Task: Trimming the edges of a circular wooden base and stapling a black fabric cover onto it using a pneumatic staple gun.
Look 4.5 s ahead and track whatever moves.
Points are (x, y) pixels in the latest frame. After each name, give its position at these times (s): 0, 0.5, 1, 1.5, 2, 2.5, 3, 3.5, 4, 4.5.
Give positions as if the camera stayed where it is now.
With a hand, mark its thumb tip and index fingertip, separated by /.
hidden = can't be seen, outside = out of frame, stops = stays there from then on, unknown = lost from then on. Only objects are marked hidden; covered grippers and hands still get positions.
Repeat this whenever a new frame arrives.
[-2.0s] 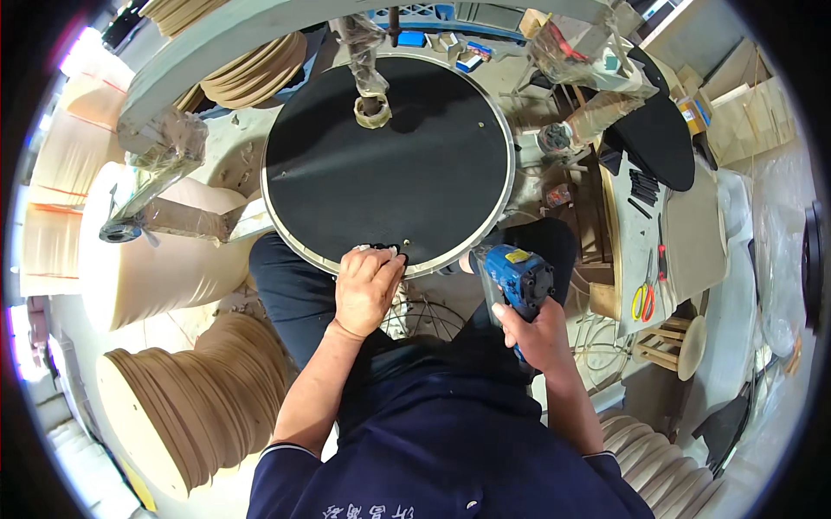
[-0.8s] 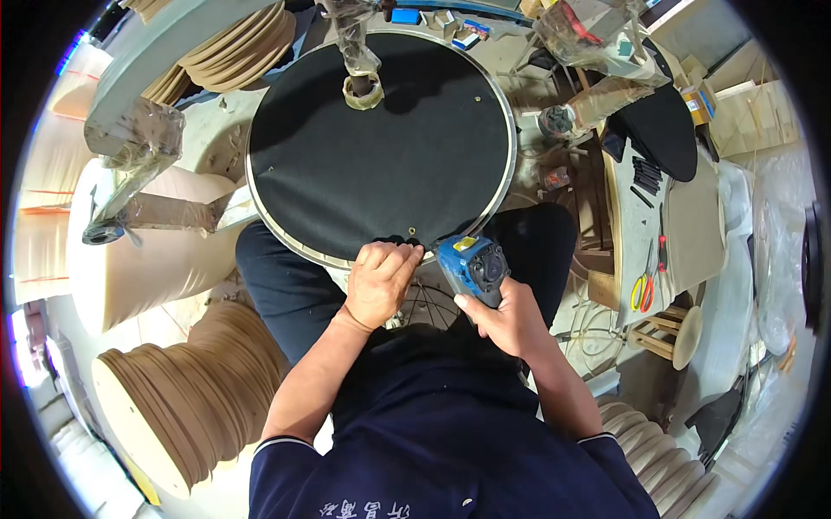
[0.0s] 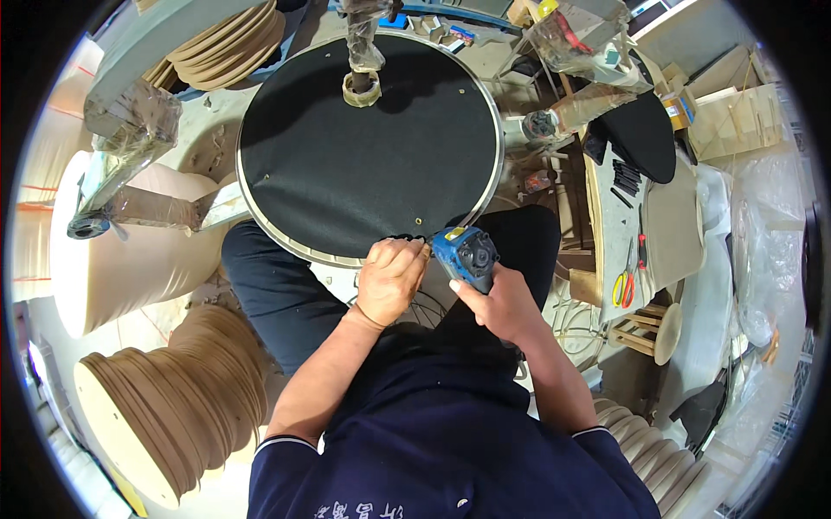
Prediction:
blue pneumatic staple gun: (466, 259) (509, 245) (516, 246) (516, 247) (518, 249) (528, 232) (509, 225) (495, 238) (486, 244) (483, 245)
left hand: (424, 265)/(431, 249) (377, 276)/(381, 253) (389, 275)/(394, 242) (390, 260)/(396, 239) (393, 264)/(402, 248) (385, 278)/(399, 253) (384, 278)/(400, 256) (391, 279)/(407, 253) (408, 276)/(422, 249) (426, 273)/(435, 241)
right hand: (456, 283)/(469, 286) (494, 267)/(494, 264) (498, 268)/(498, 262) (497, 269)/(502, 277) (499, 271)/(503, 278) (516, 252)/(515, 249) (497, 245)/(503, 246) (484, 256)/(496, 267) (476, 269)/(482, 266) (472, 271)/(480, 268)

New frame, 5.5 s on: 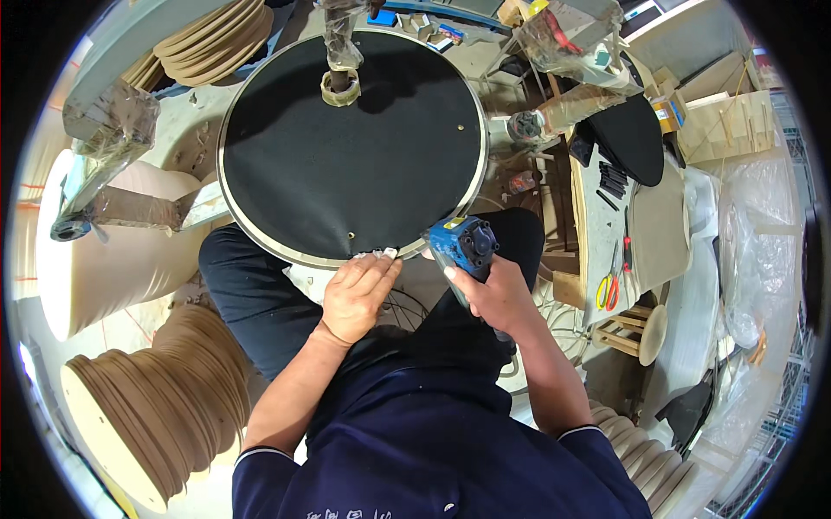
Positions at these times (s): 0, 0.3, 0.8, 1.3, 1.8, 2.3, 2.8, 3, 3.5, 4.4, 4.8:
blue pneumatic staple gun: (461, 249) (460, 249) (473, 241) (490, 249) (474, 259) (492, 254) (472, 242) (474, 242) (470, 244) (451, 253) (489, 254)
left hand: (385, 287)/(397, 261) (401, 288)/(416, 262) (352, 276)/(350, 243) (325, 262)/(336, 237) (310, 258)/(315, 244) (315, 278)/(327, 252) (314, 279)/(326, 255) (323, 279)/(334, 256) (357, 279)/(367, 253) (395, 285)/(409, 252) (408, 282)/(424, 252)
right hand: (451, 273)/(461, 277) (449, 274)/(460, 276) (460, 261)/(474, 273) (473, 270)/(478, 275) (459, 280)/(467, 294) (473, 276)/(476, 280) (460, 265)/(468, 272) (460, 263)/(469, 267) (455, 267)/(465, 269) (437, 277)/(451, 284) (472, 271)/(479, 285)

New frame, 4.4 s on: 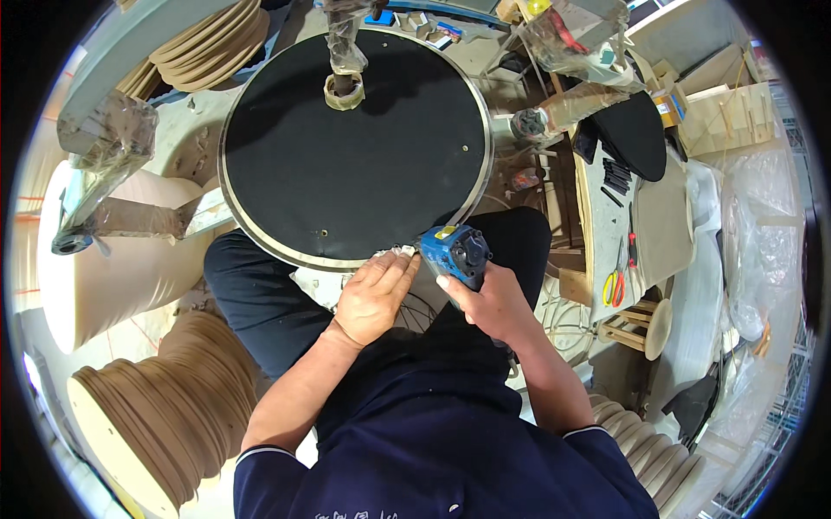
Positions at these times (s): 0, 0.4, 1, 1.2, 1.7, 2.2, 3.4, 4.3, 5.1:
blue pneumatic staple gun: (456, 257) (494, 257) (473, 221) (494, 226) (526, 238) (527, 243) (529, 296) (535, 306) (586, 243)
black strip of staples: (610, 197) (610, 197) (610, 197) (610, 197) (610, 197) (601, 203) (576, 256) hidden hidden
left hand: (401, 290)/(414, 256) (414, 287)/(428, 256) (453, 270)/(434, 219) (465, 264)/(454, 225) (479, 297)/(472, 298) (483, 303)/(474, 301) (509, 349)/(510, 323) (509, 362)/(509, 318) (494, 326)/(498, 282)
right hand: (443, 281)/(457, 287) (478, 274)/(484, 288) (479, 247)/(470, 245) (502, 247)/(490, 241) (570, 232)/(543, 259) (585, 200)/(588, 193) (598, 222)/(588, 211) (555, 237)/(562, 227) (607, 242)/(580, 223)

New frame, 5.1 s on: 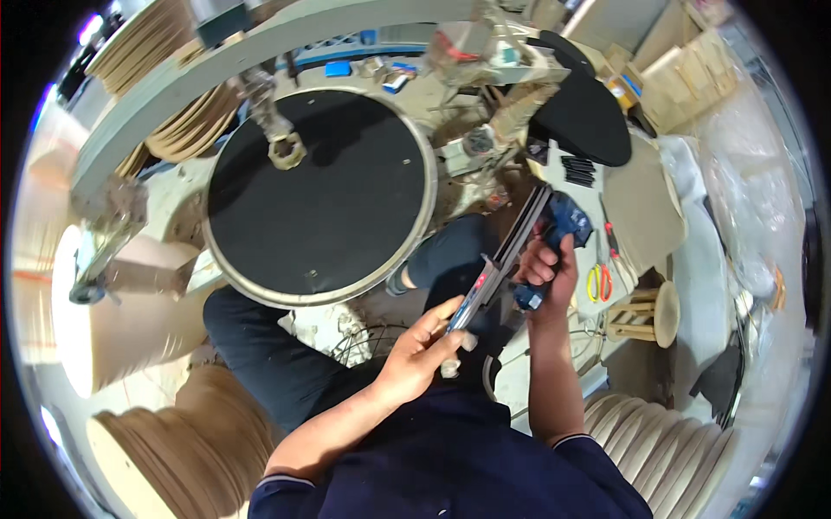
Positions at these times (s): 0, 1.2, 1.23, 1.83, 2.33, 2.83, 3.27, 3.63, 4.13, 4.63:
blue pneumatic staple gun: (543, 240) (491, 281) (491, 279) (478, 277) (453, 256) (436, 258) (431, 267) (429, 266) (433, 260) (437, 257)
left hand: (459, 336)/(461, 295) (369, 278)/(368, 259) (367, 278)/(367, 259) (359, 285)/(359, 277) (354, 309)/(363, 282) (359, 310)/(368, 280) (378, 308)/(380, 273) (388, 308)/(397, 277) (334, 310)/(327, 288) (354, 306)/(354, 282)
right hand: (570, 235)/(538, 223) (487, 294)/(470, 287) (488, 293)/(470, 286) (469, 293)/(455, 283) (441, 274)/(455, 285) (426, 277)/(438, 287) (418, 286)/(430, 290) (420, 285)/(432, 290) (421, 279)/(438, 292) (425, 276)/(444, 288)

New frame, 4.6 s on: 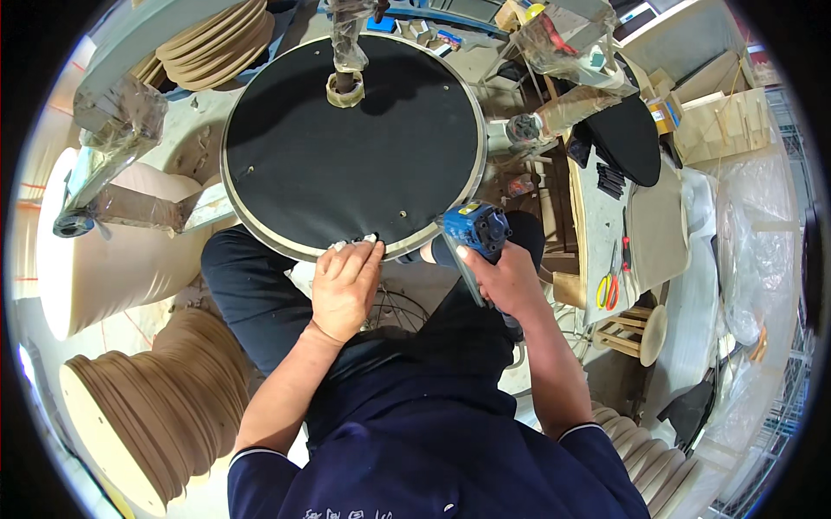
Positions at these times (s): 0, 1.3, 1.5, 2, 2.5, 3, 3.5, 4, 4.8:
blue pneumatic staple gun: (474, 235) (501, 247) (506, 232) (487, 216) (472, 228) (461, 240) (471, 233) stops
left hand: (374, 271)/(381, 245) (371, 266)/(379, 244) (364, 273)/(374, 247) (369, 272)/(380, 248) (379, 272)/(390, 245) (396, 272)/(407, 239) (397, 271)/(405, 241) (353, 283)/(365, 256) (391, 288)/(406, 265)
right hand: (459, 252)/(473, 268) (484, 261)/(487, 275) (492, 245)/(494, 257) (474, 231)/(488, 248) (461, 246)/(472, 257) (450, 261)/(455, 260) (458, 250)/(471, 266) (462, 250)/(475, 264) (455, 256)/(469, 274)

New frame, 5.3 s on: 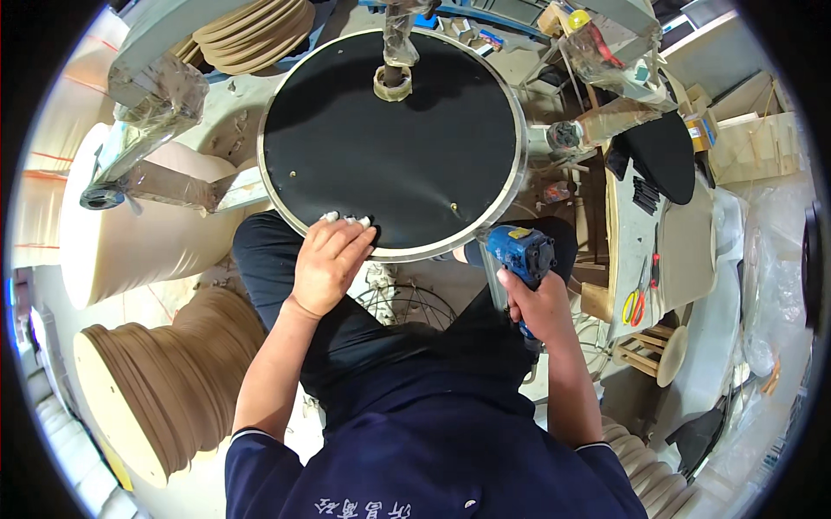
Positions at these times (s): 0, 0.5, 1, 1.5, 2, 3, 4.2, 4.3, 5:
blue pneumatic staple gun: (518, 258) (512, 268) (517, 266) (516, 263) (517, 266) (517, 233) (497, 256) (499, 255) (516, 256)
left hand: (367, 251)/(372, 230) (377, 244)/(378, 234) (377, 278)/(388, 264) (369, 258)/(375, 229) (373, 258)/(382, 244) (386, 270)/(396, 255) (431, 286)/(448, 254) (433, 285)/(450, 255) (422, 267)/(431, 253)
right hand: (501, 273)/(505, 287) (496, 284)/(499, 288) (501, 281)/(505, 294) (500, 278)/(505, 292) (500, 282)/(503, 295) (505, 251)/(515, 261) (483, 276)/(492, 275) (485, 275)/(495, 276) (501, 268)/(509, 280)

